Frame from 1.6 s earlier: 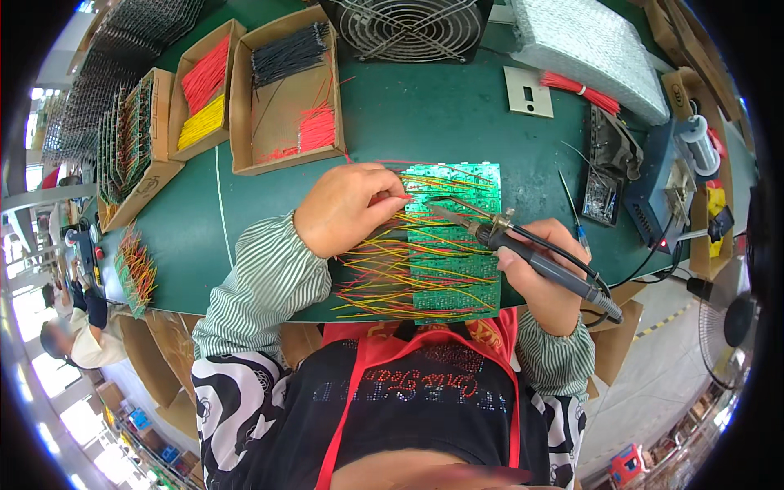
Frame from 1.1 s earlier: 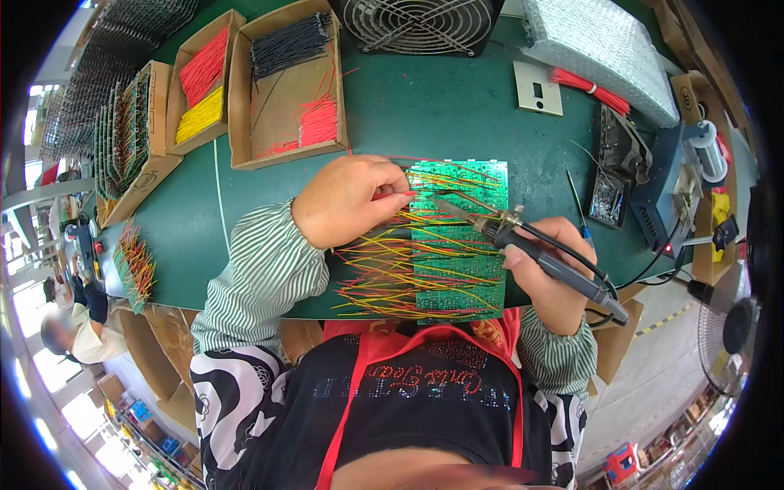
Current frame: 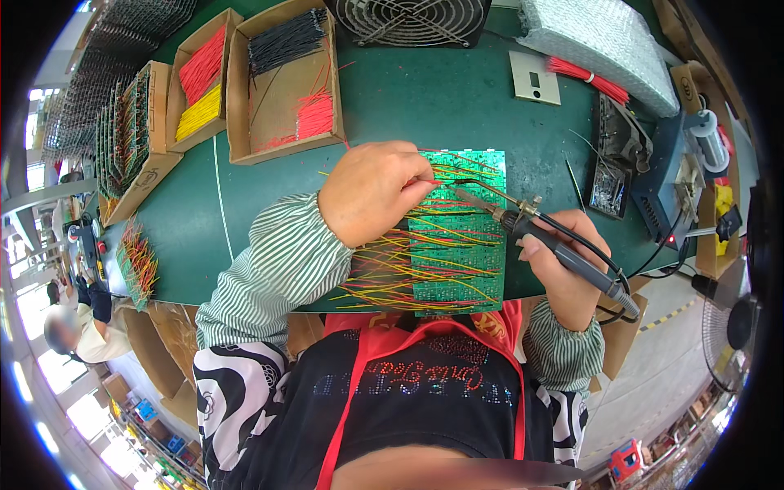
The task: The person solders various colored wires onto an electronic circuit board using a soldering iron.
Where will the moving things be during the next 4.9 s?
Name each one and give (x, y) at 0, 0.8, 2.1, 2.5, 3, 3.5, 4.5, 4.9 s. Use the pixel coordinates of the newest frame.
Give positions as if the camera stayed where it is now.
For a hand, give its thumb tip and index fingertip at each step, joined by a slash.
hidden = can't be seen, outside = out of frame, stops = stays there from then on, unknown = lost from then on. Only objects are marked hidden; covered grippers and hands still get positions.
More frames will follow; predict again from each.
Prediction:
grey soldering iron with solder feeder: (554, 246) (569, 251) (585, 251) (590, 263) (542, 280) (530, 275) (551, 278) (547, 274)
few thin red wires: (434, 183) (458, 182) (483, 179) (484, 179) (412, 215) (407, 214) (412, 203) (437, 216)
left hand: (425, 187)/(418, 181) (452, 184)/(445, 180) (480, 183)/(467, 178) (476, 181)/(465, 176) (409, 220)/(401, 218) (408, 220)/(398, 218) (412, 213)/(403, 207) (432, 221)/(421, 216)
right hand: (526, 243)/(537, 227) (544, 244)/(554, 231) (565, 244)/(573, 232) (569, 256)/(581, 246) (517, 278)/(531, 262) (505, 272)/(517, 259) (528, 278)/(540, 261) (523, 273)/(536, 258)

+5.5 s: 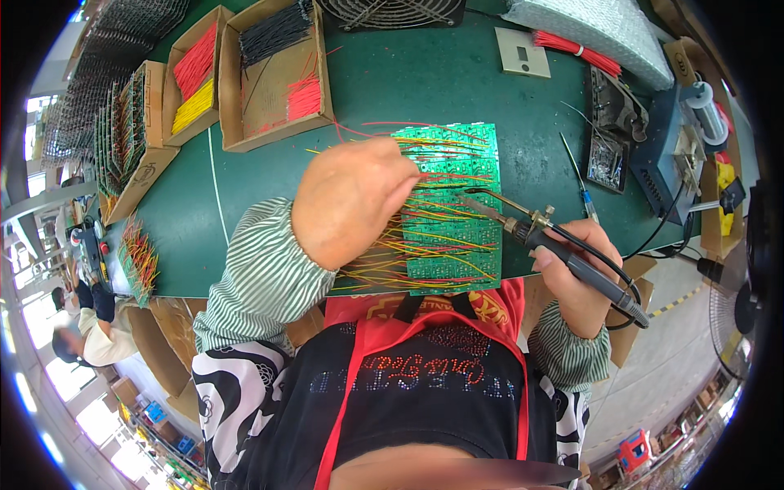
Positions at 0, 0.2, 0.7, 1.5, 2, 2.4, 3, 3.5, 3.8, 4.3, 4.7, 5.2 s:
grey soldering iron with solder feeder: (560, 255) (569, 256) (562, 250) (580, 257) (586, 258) (591, 260) (554, 288) (527, 282) (529, 277) (549, 284) (547, 281) (570, 271)
few thin red wires: (418, 175) (448, 189) (451, 187) (452, 186) (478, 186) (480, 186) (412, 228) (405, 228) (405, 228) (431, 229) (434, 227) hidden
left hand: (413, 185)/(405, 178) (441, 195)/(434, 185) (446, 193)/(436, 187) (447, 194)/(438, 188) (469, 190)/(457, 185) (472, 191)/(460, 186) (407, 229)/(403, 221) (402, 232)/(393, 224) (402, 232)/(392, 228) (422, 231)/(415, 225) (425, 231)/(417, 224) (403, 226)/(394, 220)
right hand: (538, 253)/(550, 237) (546, 255)/(560, 239) (541, 251)/(553, 235) (558, 255)/(570, 239) (565, 254)/(575, 240) (568, 255)/(580, 241) (534, 286)/(548, 273) (499, 279)/(512, 265) (504, 276)/(516, 261) (525, 281)/(539, 269) (523, 278)/(535, 265) (546, 268)/(560, 252)

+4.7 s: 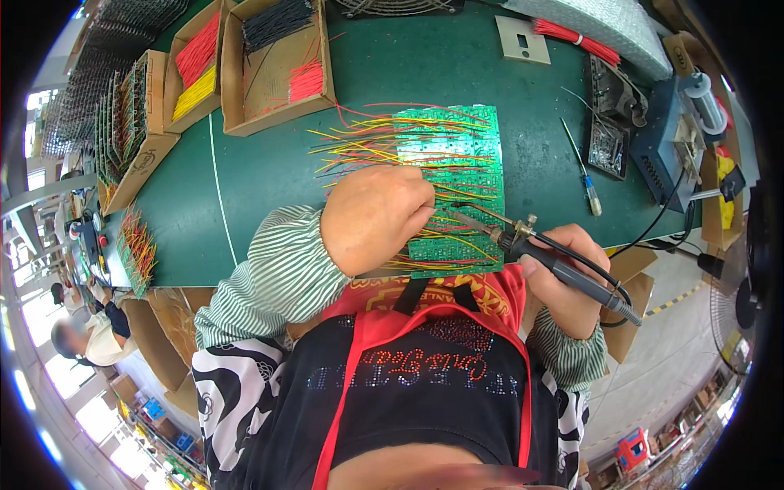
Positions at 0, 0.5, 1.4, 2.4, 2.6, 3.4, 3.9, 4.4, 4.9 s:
grey soldering iron with solder feeder: (550, 262) (573, 253) (495, 235) (486, 215) (501, 220) (576, 258) (561, 248) (575, 252) (584, 254)
green circuit board with attached wires: (452, 189) (452, 189) (455, 188) (447, 165) stops
few thin red wires: hidden hidden hidden (303, 51) (310, 50) (447, 179) (448, 176) (446, 175) (477, 173)
left hand: (426, 212)/(417, 206) (403, 207)/(395, 201) (312, 70)/(305, 65) (300, 54)/(301, 45) (303, 57)/(306, 54) (443, 184)/(437, 176) (445, 181)/(437, 175) (442, 180)/(435, 175) (472, 178)/(464, 172)
right hand: (525, 259)/(537, 246) (549, 250)/(563, 233) (471, 244)/(499, 215) (453, 219)/(481, 188) (464, 225)/(496, 193) (552, 257)/(569, 239) (535, 243)/(549, 229) (549, 246)/(564, 233) (559, 246)/(573, 232)

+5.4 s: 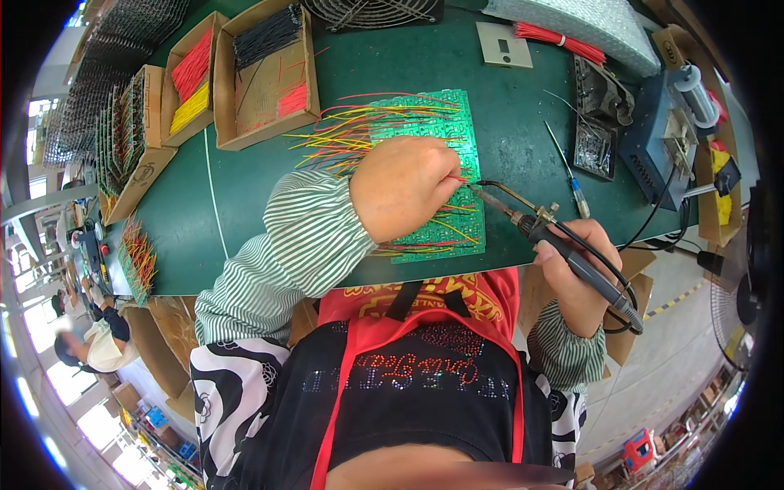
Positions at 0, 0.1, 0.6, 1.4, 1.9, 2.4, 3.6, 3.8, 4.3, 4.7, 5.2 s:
grey soldering iron with solder feeder: (565, 251) (564, 252) (575, 275) (503, 281) (520, 287) (531, 283) (548, 282) (560, 285) (548, 279) (543, 274) (568, 285)
few thin red wires: (461, 180) (460, 180) (437, 173) (386, 225) (385, 227) (416, 222) (418, 220) (412, 198) (439, 218) (438, 218) (430, 206)
left hand: (455, 185)/(446, 180) (454, 185)/(444, 180) (429, 181)/(421, 175) (387, 230)/(378, 227) (381, 230)/(374, 224) (410, 227)/(403, 222) (411, 229)/(403, 222) (407, 208)/(401, 201) (434, 225)/(427, 220) (435, 224)/(426, 218) (425, 218)/(418, 212)
right hand: (541, 248)/(553, 234) (542, 250)/(555, 236) (549, 274)/(565, 260) (476, 280)/(491, 263) (492, 284)/(509, 270) (506, 280)/(520, 267) (523, 281)/(539, 267) (536, 282)/(551, 269) (529, 279)/(541, 266) (523, 277)/(537, 263) (541, 282)/(556, 269)

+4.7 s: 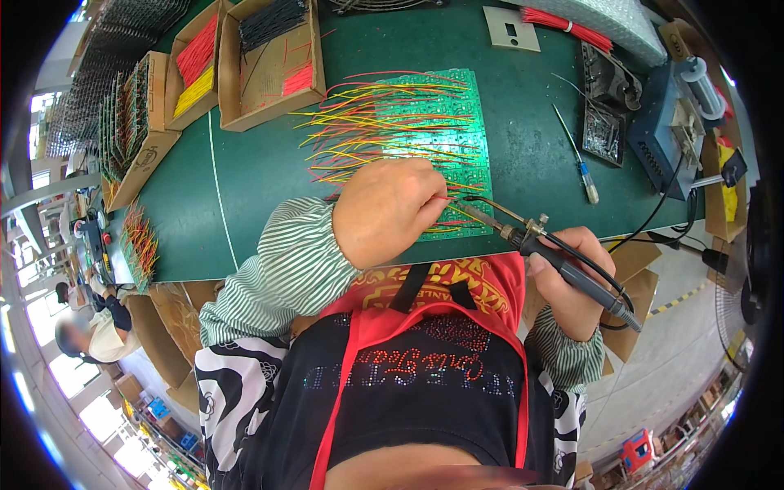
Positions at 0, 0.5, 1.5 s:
grey soldering iron with solder feeder: (552, 258) (578, 270) (582, 267)
few thin red wires: (445, 198) (437, 185) (472, 197)
left hand: (441, 204)/(432, 199) (431, 197)/(424, 191) (461, 201)/(452, 195)
right hand: (532, 261)/(547, 247) (551, 266)/(566, 253) (560, 264)/(573, 250)

